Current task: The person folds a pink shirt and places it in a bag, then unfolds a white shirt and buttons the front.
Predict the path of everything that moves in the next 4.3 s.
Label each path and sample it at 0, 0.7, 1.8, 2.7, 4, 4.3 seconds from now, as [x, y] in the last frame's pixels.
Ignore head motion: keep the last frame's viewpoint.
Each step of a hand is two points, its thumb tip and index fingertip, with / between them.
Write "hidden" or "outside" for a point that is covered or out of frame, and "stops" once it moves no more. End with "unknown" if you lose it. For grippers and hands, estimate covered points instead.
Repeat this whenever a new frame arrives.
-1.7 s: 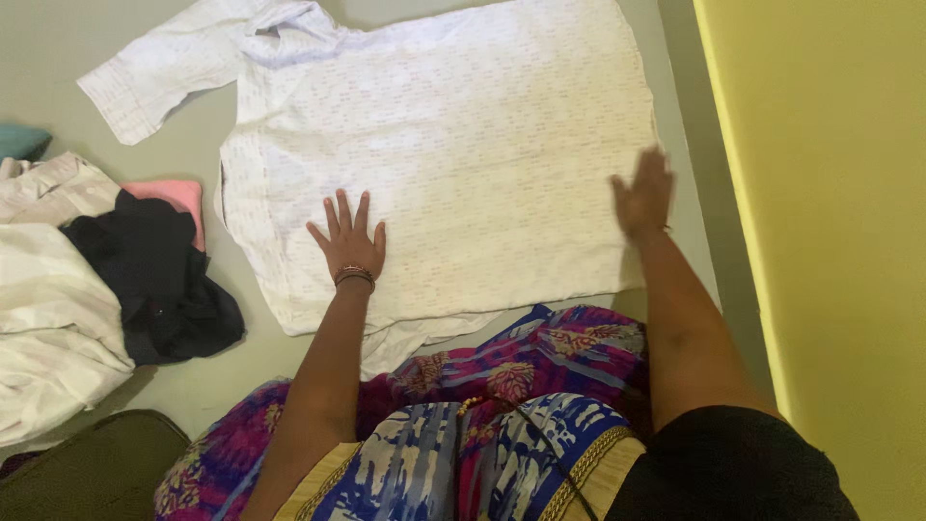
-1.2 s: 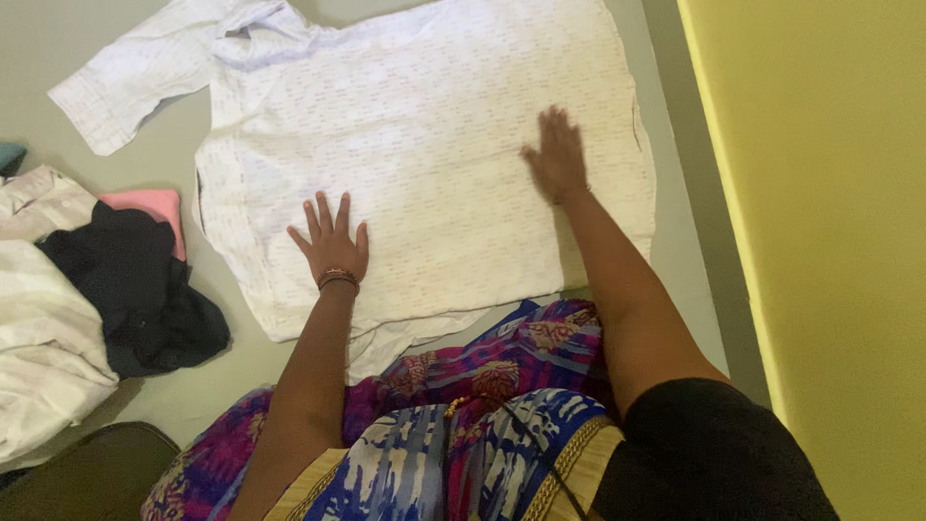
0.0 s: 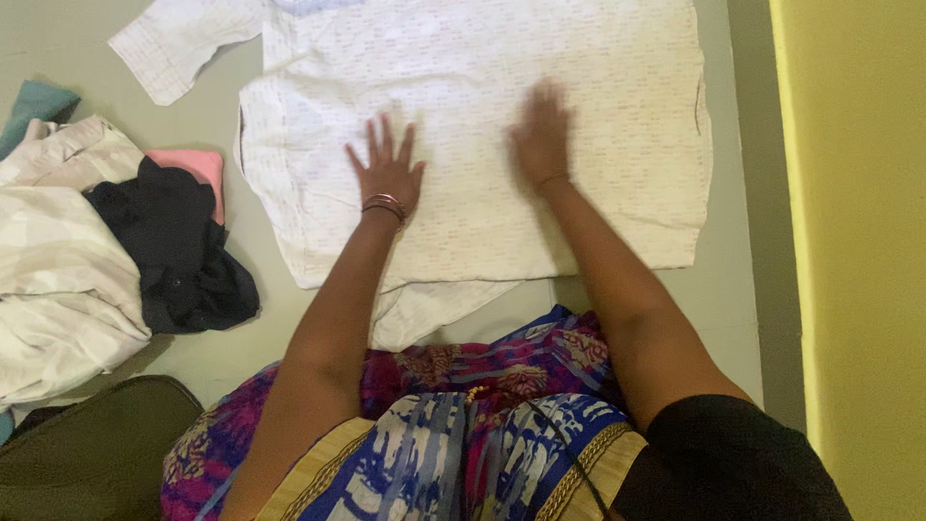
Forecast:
white patterned shirt: [475, 123] [475, 123] [485, 165] [495, 153] [464, 159] [463, 155]
left hand: [423, 161]/[410, 122] [433, 166]/[423, 126] [466, 355]/[466, 342] [391, 307]/[379, 309] [429, 295]/[427, 266] [435, 315]/[441, 288]
right hand: [508, 129]/[534, 87] [627, 133]/[664, 99] [570, 263]/[565, 253] [593, 264]/[575, 253] [496, 251]/[489, 225] [432, 268]/[424, 235]

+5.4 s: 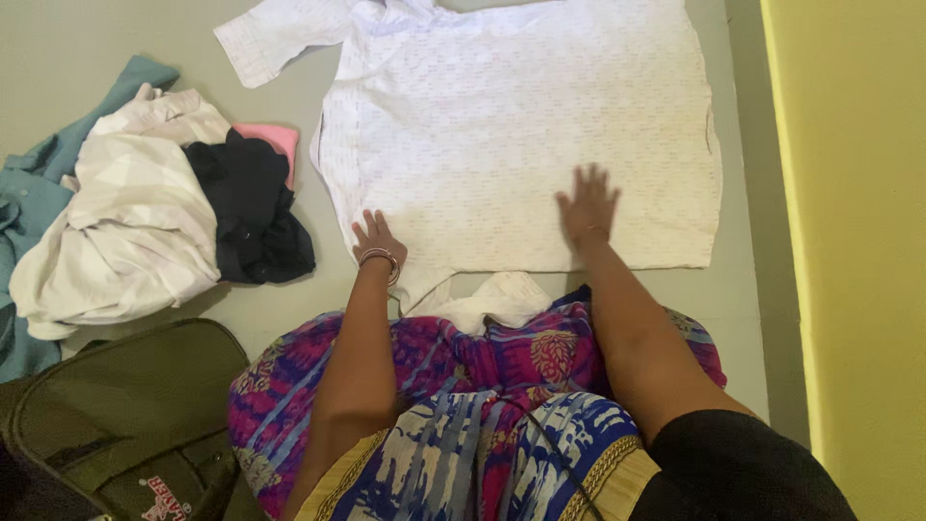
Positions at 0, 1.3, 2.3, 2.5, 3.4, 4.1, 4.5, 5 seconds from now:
white patterned shirt: [518, 139] [518, 139] [518, 139] [518, 139] [518, 139] [519, 140] [536, 131] [530, 148]
left hand: [392, 245]/[375, 210] [458, 255]/[438, 202] [449, 221]/[420, 185] [419, 219]/[386, 192] [468, 219]/[454, 184] [431, 235]/[409, 210] [412, 249]/[408, 243] [400, 255]/[393, 257]
right hand: [559, 193]/[580, 165] [592, 176]/[619, 150] [640, 263]/[648, 229] [640, 265]/[647, 231] [639, 260]/[646, 225] [684, 236]/[693, 227] [676, 257]/[670, 227] [676, 260]/[677, 246]

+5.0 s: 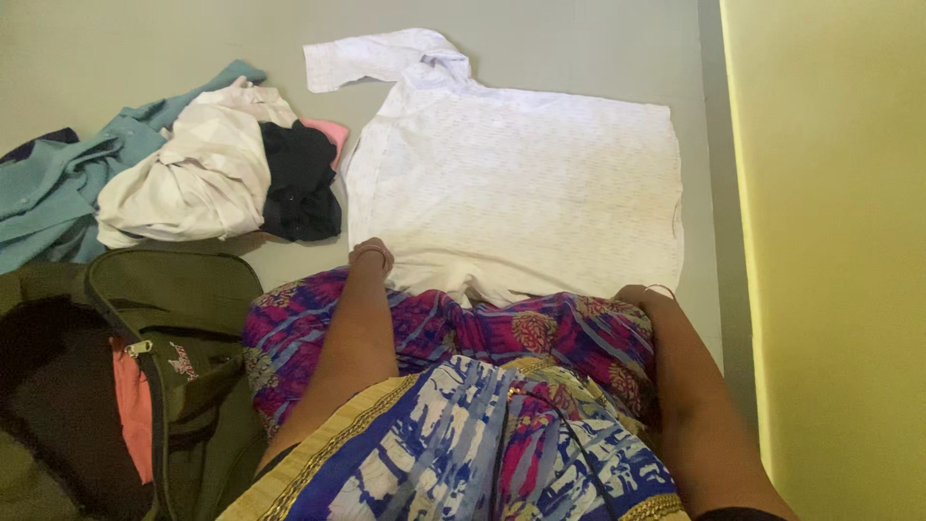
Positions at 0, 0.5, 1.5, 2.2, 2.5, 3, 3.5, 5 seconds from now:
left hand: [390, 255]/[384, 256] [439, 219]/[442, 205] [479, 211]/[480, 186] [477, 158]/[468, 132] [477, 158]/[469, 133] [476, 158]/[468, 131] [478, 158]/[471, 130] [464, 135]/[451, 115]
right hand: [611, 309]/[615, 299] [594, 293]/[611, 307] [599, 182]/[622, 161] [581, 168]/[608, 149] [475, 176]/[482, 148] [640, 155]/[661, 136] [514, 159]/[526, 132] [598, 159]/[617, 139]

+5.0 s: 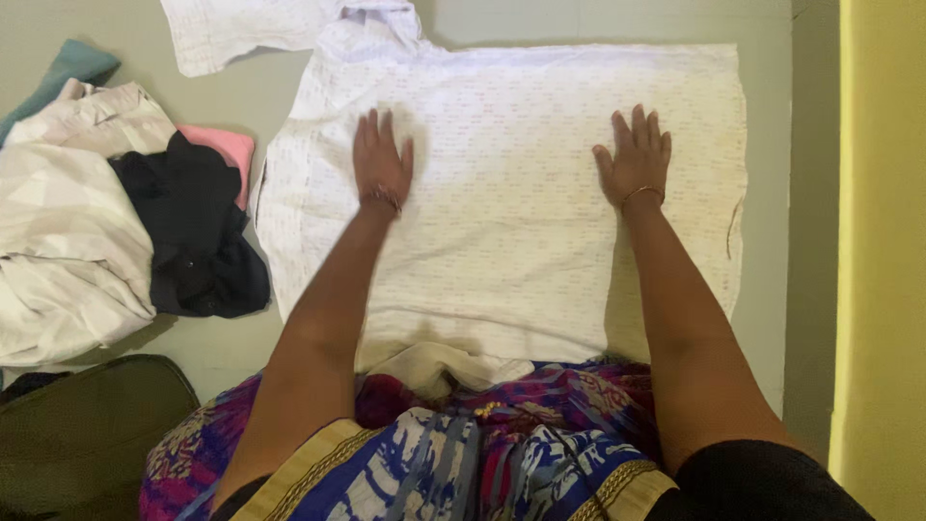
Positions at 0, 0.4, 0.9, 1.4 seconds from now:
left hand: [411, 142]/[388, 114] [369, 83]/[327, 63] [441, 153]/[415, 117] [444, 161]/[423, 125]
right hand: [598, 146]/[620, 114] [598, 154]/[615, 119] [597, 154]/[615, 122] [472, 165]/[487, 126]

